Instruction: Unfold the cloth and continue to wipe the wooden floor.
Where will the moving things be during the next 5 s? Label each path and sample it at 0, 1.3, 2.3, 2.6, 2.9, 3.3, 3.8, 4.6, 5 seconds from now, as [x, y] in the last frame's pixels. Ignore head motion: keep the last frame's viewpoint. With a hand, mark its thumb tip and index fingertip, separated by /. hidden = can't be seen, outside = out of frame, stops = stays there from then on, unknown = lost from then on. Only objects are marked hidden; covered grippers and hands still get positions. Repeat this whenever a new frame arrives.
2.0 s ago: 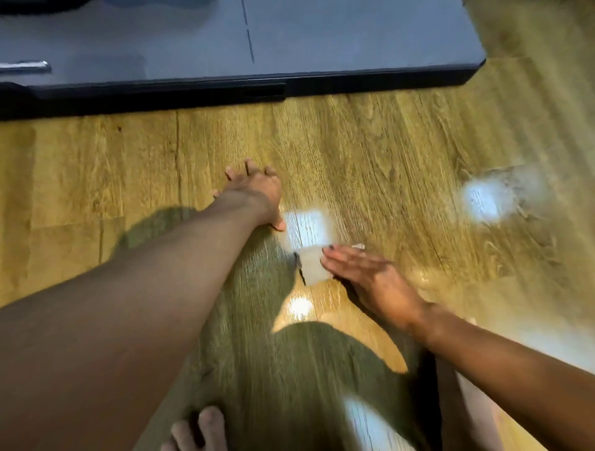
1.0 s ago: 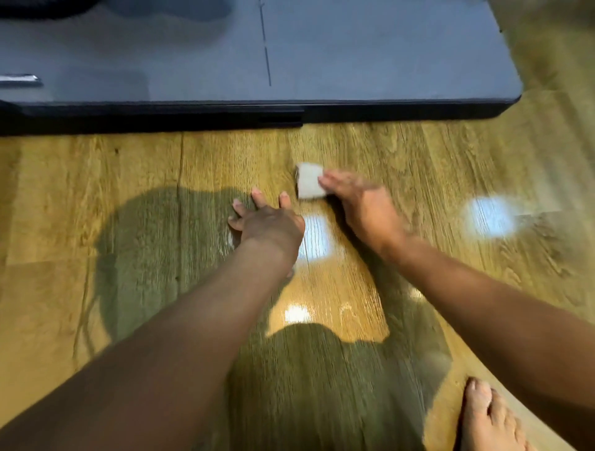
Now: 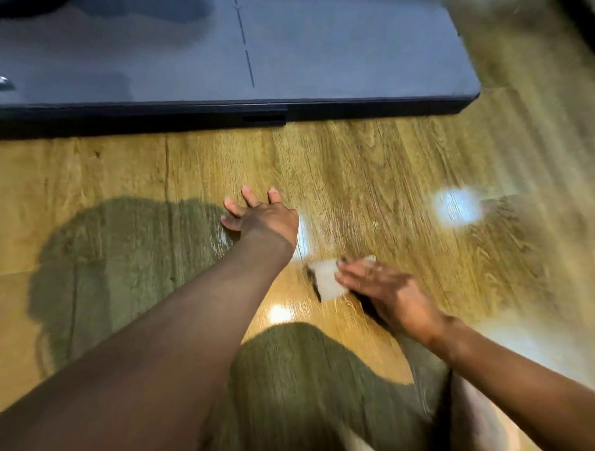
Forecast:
small white cloth: [328, 280] [364, 246] [344, 130] [359, 158] [371, 183] [369, 187] [385, 261] [429, 313] [426, 290]
left hand: [280, 227]/[268, 181] [346, 246]/[330, 170] [338, 243]/[328, 172] [336, 242]/[329, 173] [335, 241]/[327, 178] [338, 247]/[323, 188] [335, 247]/[339, 184] [358, 255]/[360, 188] [354, 252]/[364, 184]
right hand: [363, 283]/[338, 271] [402, 267]/[378, 251] [369, 143]/[352, 129] [383, 159]/[365, 149] [397, 206]/[380, 187] [398, 215]/[380, 199] [423, 272]/[404, 256] [460, 315]/[440, 300] [456, 297]/[436, 284]

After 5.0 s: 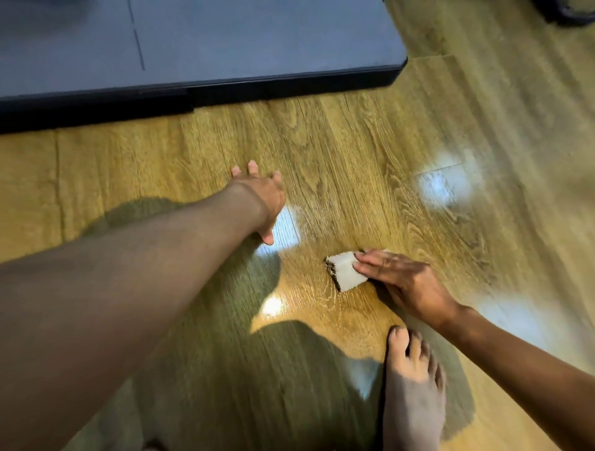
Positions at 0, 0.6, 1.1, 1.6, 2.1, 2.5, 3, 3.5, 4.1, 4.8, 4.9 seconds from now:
small white cloth: [346, 271] [317, 201] [287, 153] [317, 130] [337, 195] [351, 277] [375, 299] [384, 281] [358, 196] [355, 104] [353, 138]
left hand: [270, 238]/[279, 167] [269, 237]/[283, 164] [270, 237]/[283, 167] [268, 234]/[282, 164] [271, 237]/[284, 166] [269, 236]/[282, 167] [271, 234]/[286, 169] [274, 243]/[298, 159] stops
right hand: [373, 276]/[357, 264] [340, 199]/[326, 192] [317, 142]/[302, 132] [336, 135]/[324, 123] [362, 193]/[351, 179] [377, 267]/[357, 255] [398, 296]/[378, 282] [406, 265]/[388, 259] [377, 183]/[363, 172] [377, 120]/[367, 107] [378, 155]/[365, 141]

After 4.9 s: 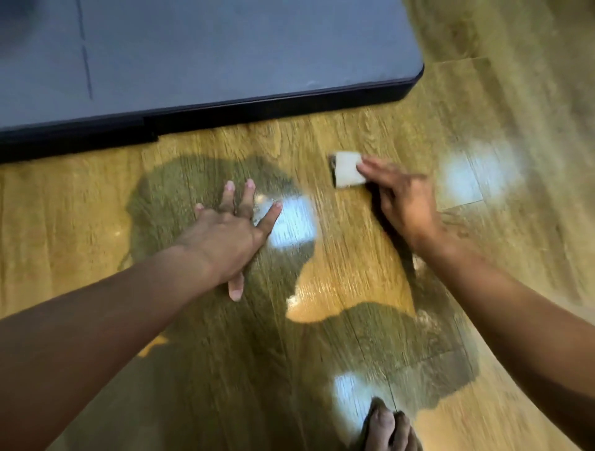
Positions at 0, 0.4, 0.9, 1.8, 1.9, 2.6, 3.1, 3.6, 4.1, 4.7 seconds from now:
small white cloth: [349, 169] [355, 164] [373, 230] [396, 255] [392, 242] [382, 238] [362, 175] [376, 170] [406, 238] [443, 324]
left hand: [233, 293]/[277, 195] [237, 292]/[279, 196] [235, 296]/[279, 197] [326, 253]/[332, 191] [330, 244]/[342, 179] [323, 231]/[324, 144] [326, 231]/[324, 143] [324, 229]/[323, 143] [318, 232]/[324, 145] [317, 233]/[322, 144]
right hand: [378, 191]/[362, 174] [381, 192]/[370, 174] [400, 255]/[389, 234] [426, 269]/[410, 247] [425, 267]/[411, 241] [405, 247]/[394, 226] [387, 189]/[374, 174] [407, 191]/[390, 175] [438, 253]/[423, 232] [478, 337]/[458, 317]

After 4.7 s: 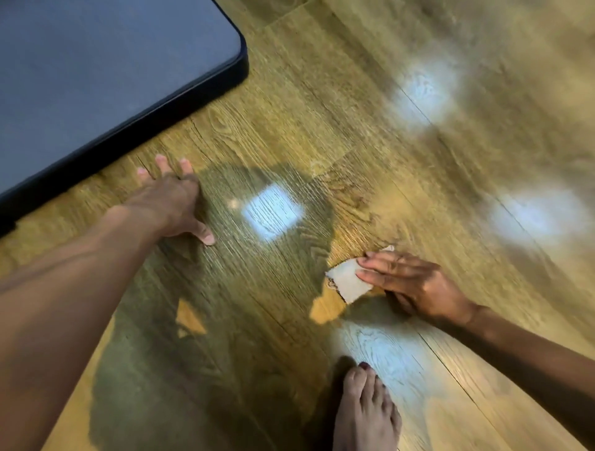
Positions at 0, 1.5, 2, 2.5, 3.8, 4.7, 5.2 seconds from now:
small white cloth: [350, 280] [265, 175] [304, 196] [336, 209] [351, 170] [282, 87] [241, 110]
right hand: [380, 279]/[361, 268] [295, 156]/[270, 152] [340, 192]/[313, 181] [363, 216]/[349, 200] [369, 189]/[359, 158] [278, 111]/[264, 97] [262, 131]/[237, 115]

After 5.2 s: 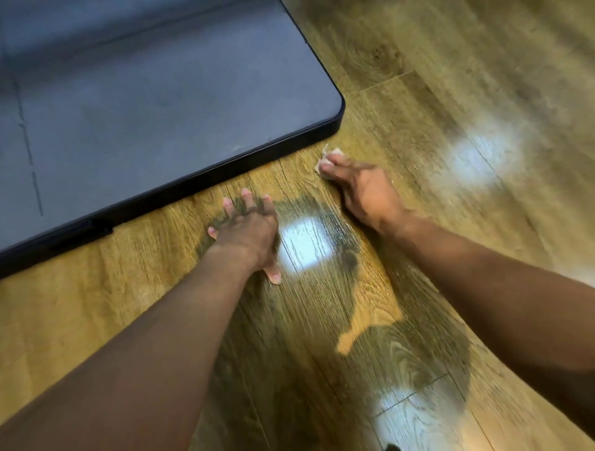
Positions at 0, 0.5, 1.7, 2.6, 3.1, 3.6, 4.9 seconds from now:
small white cloth: [328, 162] [326, 234] [295, 275] [250, 209] [259, 236] [280, 275] [220, 343]
left hand: [275, 282]/[265, 192] [265, 287]/[264, 205] [234, 316]/[229, 219] [233, 315]/[227, 218] [232, 313]/[224, 218] [231, 314]/[225, 221] [172, 358]/[174, 250]
right hand: [344, 183]/[323, 165] [359, 286]/[327, 268] [322, 268]/[290, 257] [264, 221]/[246, 209] [274, 244]/[257, 231] [316, 287]/[283, 274] [244, 334]/[212, 335]

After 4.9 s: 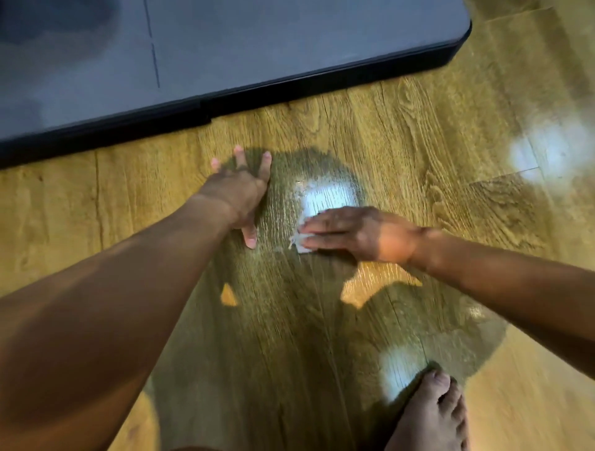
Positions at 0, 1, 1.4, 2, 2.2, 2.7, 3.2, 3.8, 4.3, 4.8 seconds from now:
small white cloth: [303, 238] [291, 187] [295, 300] [273, 298] [259, 230] [252, 184] [256, 126] [220, 188] [230, 266] [238, 332]
left hand: [252, 246]/[267, 150] [252, 241]/[258, 149] [250, 247]/[230, 166] [214, 274]/[211, 186] [215, 273]/[210, 186] [214, 274]/[210, 187] [211, 267]/[207, 183] [213, 267]/[208, 185] [175, 298]/[156, 207] [177, 302]/[155, 216]
right hand: [325, 237]/[298, 229] [314, 187]/[287, 174] [332, 299]/[286, 299] [298, 285]/[267, 287] [286, 261]/[256, 245] [270, 203]/[246, 185] [265, 153]/[241, 143] [239, 211]/[213, 200] [259, 277]/[227, 272] [265, 346]/[232, 344]

